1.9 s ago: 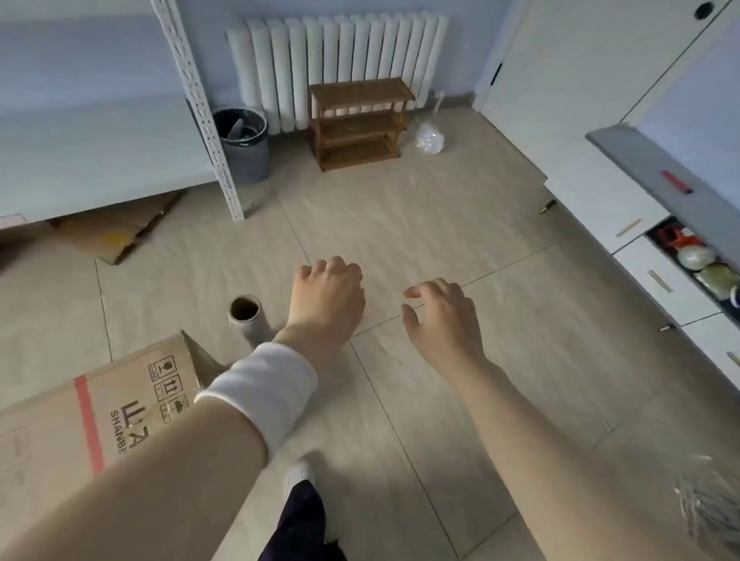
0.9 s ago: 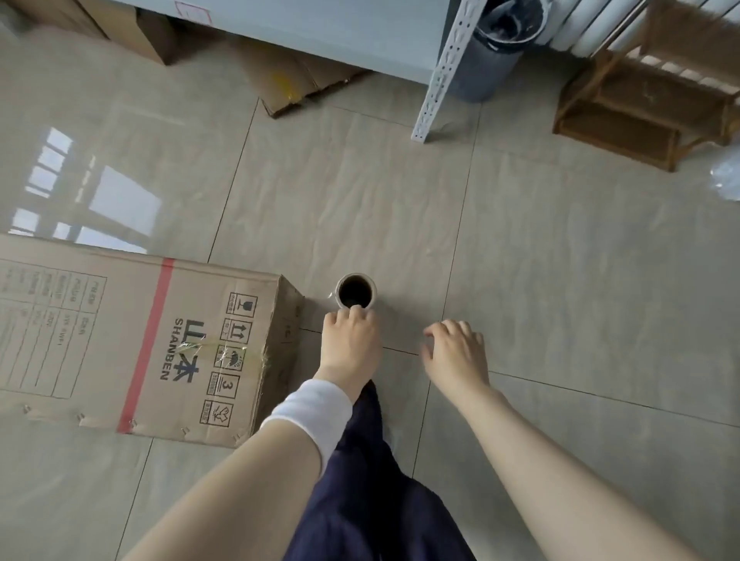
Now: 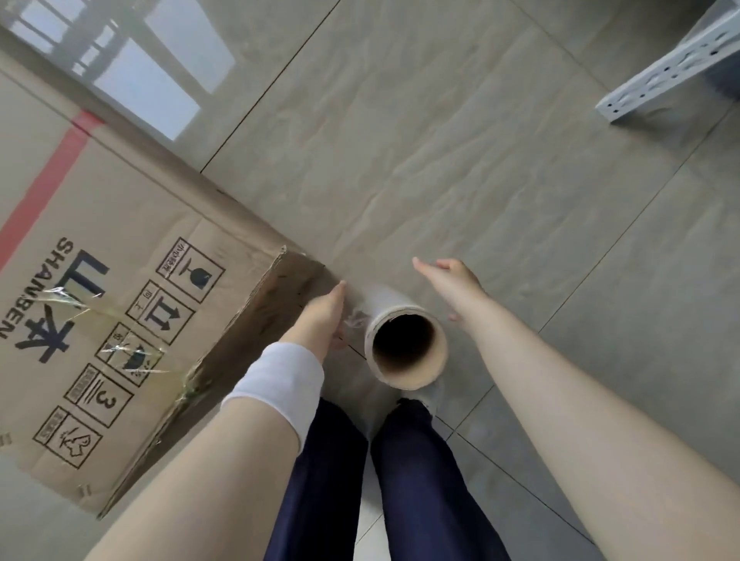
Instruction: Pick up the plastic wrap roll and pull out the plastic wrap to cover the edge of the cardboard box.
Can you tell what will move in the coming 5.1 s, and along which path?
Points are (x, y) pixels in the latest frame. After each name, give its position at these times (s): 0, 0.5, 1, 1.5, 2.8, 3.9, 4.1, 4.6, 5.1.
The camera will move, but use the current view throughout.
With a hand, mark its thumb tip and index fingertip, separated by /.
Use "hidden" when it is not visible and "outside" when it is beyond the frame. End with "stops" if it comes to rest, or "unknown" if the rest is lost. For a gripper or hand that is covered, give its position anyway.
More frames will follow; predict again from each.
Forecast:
plastic wrap roll with cardboard core: (399, 335) (398, 331) (396, 328) (400, 330) (399, 349) (387, 363) (389, 362) (379, 334) (380, 317)
left hand: (346, 284)/(347, 308) (367, 296)/(363, 325) (357, 295)/(358, 315) (369, 274)/(366, 313) (387, 279)/(363, 296) (367, 271)/(352, 285) (379, 293)/(365, 297) (374, 242)/(344, 251) (347, 263)/(341, 273)
right hand: (412, 256)/(432, 259) (388, 293)/(385, 315) (386, 292)/(384, 316) (391, 293)/(389, 318) (382, 316)/(401, 314) (364, 308)/(388, 307) (377, 306)/(395, 310) (370, 287)/(384, 295) (373, 289)/(387, 303)

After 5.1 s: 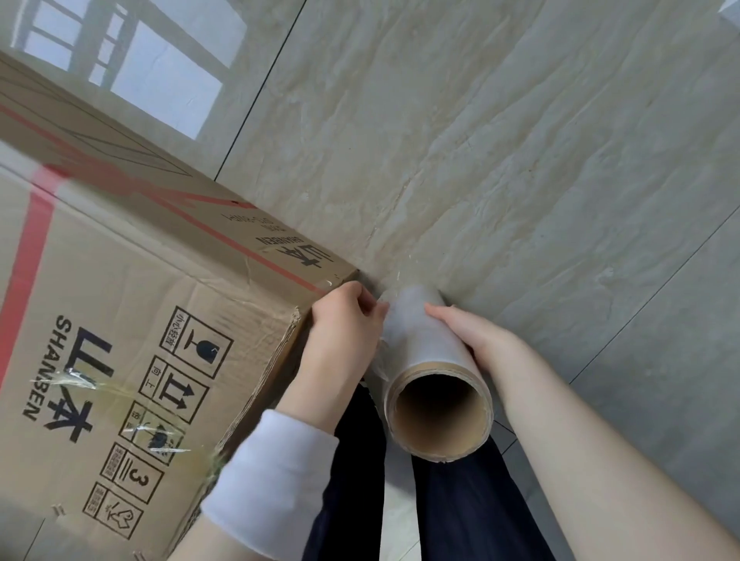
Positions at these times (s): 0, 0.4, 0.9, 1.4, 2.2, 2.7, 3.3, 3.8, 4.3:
plastic wrap roll with cardboard core: (427, 359) (422, 364) (424, 357) (433, 367) (433, 366) (395, 338) (384, 341) (393, 342) (392, 337)
left hand: (381, 297)/(375, 311) (369, 303)/(369, 303) (333, 209)/(325, 214) (344, 233)/(342, 229) (379, 255)/(361, 255) (323, 246)/(318, 243) (324, 253)/(318, 249) (329, 246)/(330, 246) (337, 240)/(337, 245)
right hand: (416, 306)/(433, 313) (414, 300)/(427, 316) (415, 247)/(438, 270) (389, 267)/(403, 269) (421, 294)/(446, 306) (388, 263)/(408, 278) (365, 251)/(368, 268) (346, 254)/(354, 253) (360, 248)/(359, 248)

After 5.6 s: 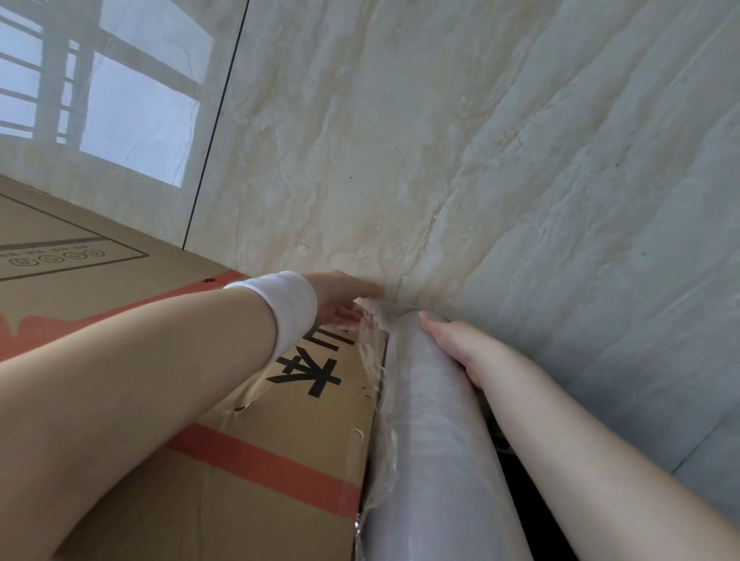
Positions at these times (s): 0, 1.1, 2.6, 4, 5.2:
plastic wrap roll with cardboard core: (434, 428) (458, 437) (443, 444) (439, 444) (434, 426)
left hand: (384, 297)/(372, 304) (357, 300)/(351, 309) (347, 307)/(354, 311) (336, 297)/(343, 307) (347, 316)/(367, 327)
right hand: (412, 310)/(428, 331) (399, 324)/(422, 314) (382, 340)/(381, 340) (355, 306)/(364, 316) (415, 332)/(427, 315)

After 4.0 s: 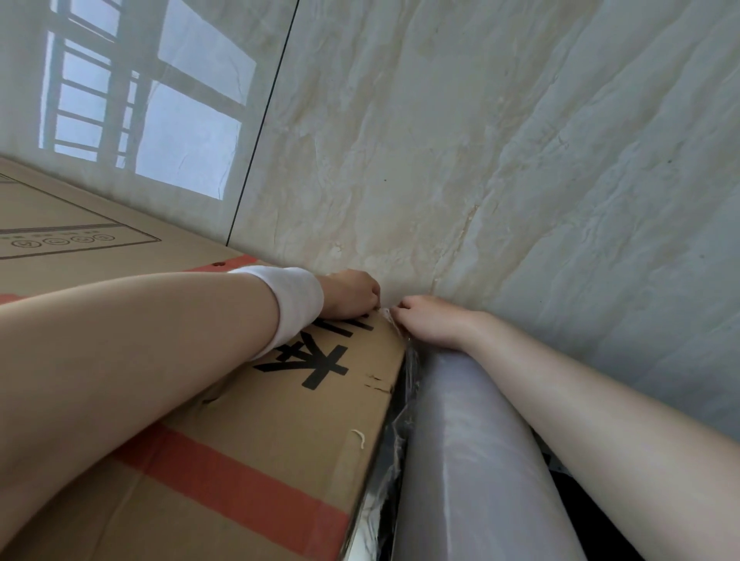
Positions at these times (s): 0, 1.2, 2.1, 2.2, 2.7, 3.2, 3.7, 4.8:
plastic wrap roll with cardboard core: (474, 451) (469, 432) (514, 524) (537, 557) outside (475, 549) outside outside
left hand: (369, 296)/(376, 308) (379, 317)/(399, 328) (413, 474)/(422, 456) (416, 472)/(422, 456) (477, 444)/(418, 410) (404, 388)/(395, 399) (337, 372)/(336, 386) outside
right hand: (388, 306)/(396, 317) (449, 333)/(461, 317) (526, 450)/(486, 469) (561, 476)/(520, 518) (548, 550)/(505, 495) (523, 547)/(470, 485) (451, 532)/(480, 480) (435, 498)/(461, 437)

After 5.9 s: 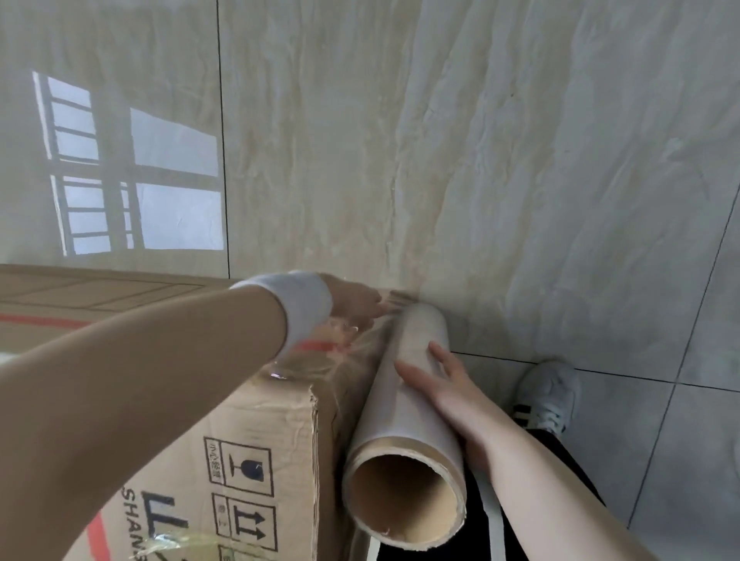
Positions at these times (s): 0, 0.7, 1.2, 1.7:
left hand: (384, 314)/(365, 318) (380, 307)/(379, 301) (375, 305)/(371, 302) (372, 306)/(369, 302)
right hand: (393, 357)/(422, 332) (403, 391)/(433, 354) (415, 357)/(436, 346) (403, 385)/(447, 376)

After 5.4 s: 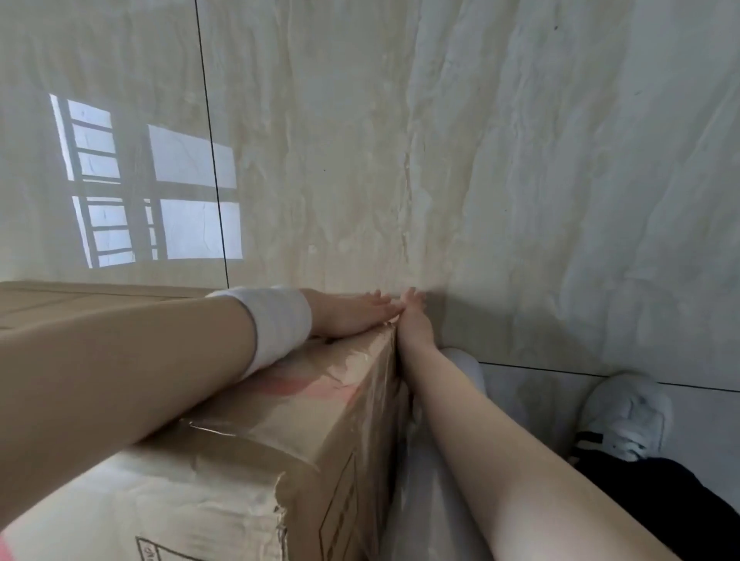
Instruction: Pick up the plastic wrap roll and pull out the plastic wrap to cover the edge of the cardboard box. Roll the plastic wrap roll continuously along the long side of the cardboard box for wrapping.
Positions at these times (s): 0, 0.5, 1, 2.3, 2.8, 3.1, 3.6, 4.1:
plastic wrap roll with cardboard core: (434, 474) (434, 474) (434, 474) (452, 443) (449, 468) (452, 490) (455, 501) (460, 522)

